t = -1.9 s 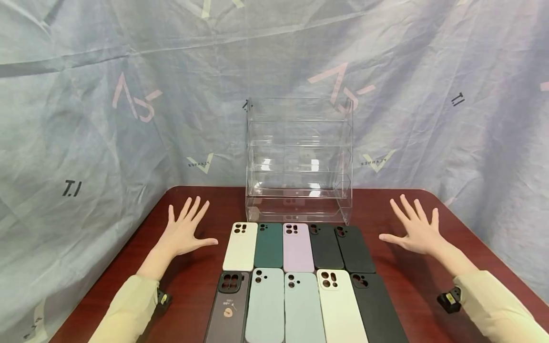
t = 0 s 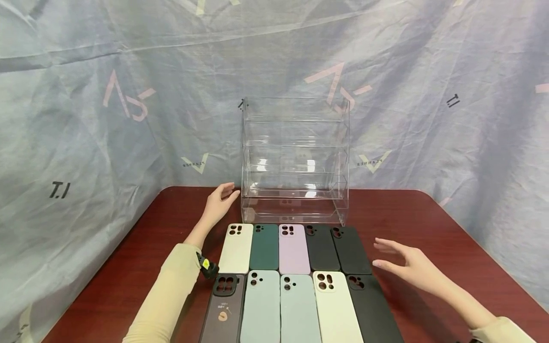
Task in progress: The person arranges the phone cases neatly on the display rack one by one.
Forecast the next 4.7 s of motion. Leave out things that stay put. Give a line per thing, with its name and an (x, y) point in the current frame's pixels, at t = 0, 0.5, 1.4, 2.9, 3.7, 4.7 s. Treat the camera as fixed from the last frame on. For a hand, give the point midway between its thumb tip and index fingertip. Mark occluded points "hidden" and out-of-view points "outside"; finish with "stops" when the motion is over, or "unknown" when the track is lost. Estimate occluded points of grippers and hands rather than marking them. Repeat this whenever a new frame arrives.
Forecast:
black phone case: (375, 312) (375, 312) (375, 311) (376, 273) (361, 215) (350, 157)
right hand: (378, 252) (373, 278) (377, 289) (381, 242) (378, 189) (369, 132)

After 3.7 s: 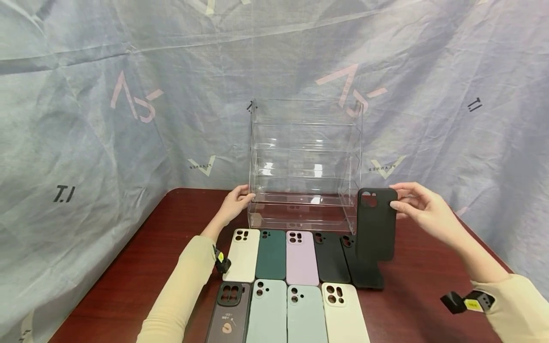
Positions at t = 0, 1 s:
black phone case: (376, 225) (364, 162)
right hand: (394, 197) (385, 136)

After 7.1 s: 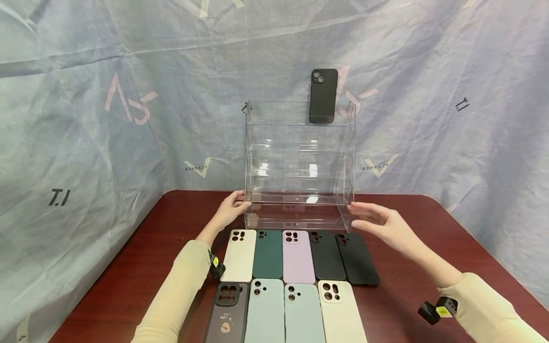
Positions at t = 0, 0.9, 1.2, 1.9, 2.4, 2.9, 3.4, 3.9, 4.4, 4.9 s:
cream phone case: (342, 317) (342, 317) (342, 317) (346, 324) (348, 323) (351, 315) (350, 300) (347, 281) (347, 268) (346, 251)
left hand: (251, 197) (251, 196) (252, 197) (251, 197) (251, 199) (252, 199) (251, 199) (252, 199) (250, 186) (251, 177)
right hand: (356, 214) (345, 272) (346, 286) (351, 300) (355, 307) (354, 286) (358, 263) (362, 250) (363, 239) (364, 221)

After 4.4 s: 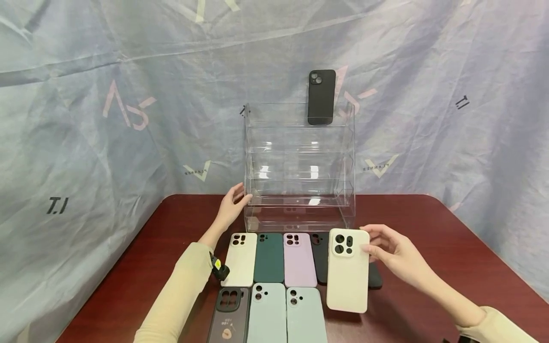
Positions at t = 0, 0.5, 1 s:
cream phone case: (348, 271) (347, 253) (345, 209)
right hand: (364, 240) (364, 223) (364, 181)

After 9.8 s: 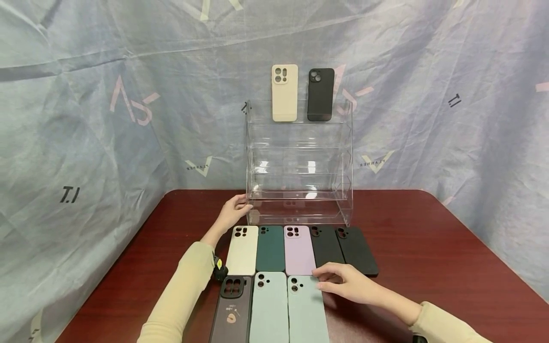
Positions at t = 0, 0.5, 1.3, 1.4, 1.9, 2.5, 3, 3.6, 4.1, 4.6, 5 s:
light blue phone case: (308, 313) (309, 317) (310, 315) (312, 312) (316, 297) (315, 270) (323, 232) (325, 185) (327, 153) (330, 130) (325, 115)
right hand: (317, 279) (320, 284) (321, 298) (322, 294) (323, 263) (330, 238) (338, 203) (341, 157) (344, 127) (348, 106) (345, 94)

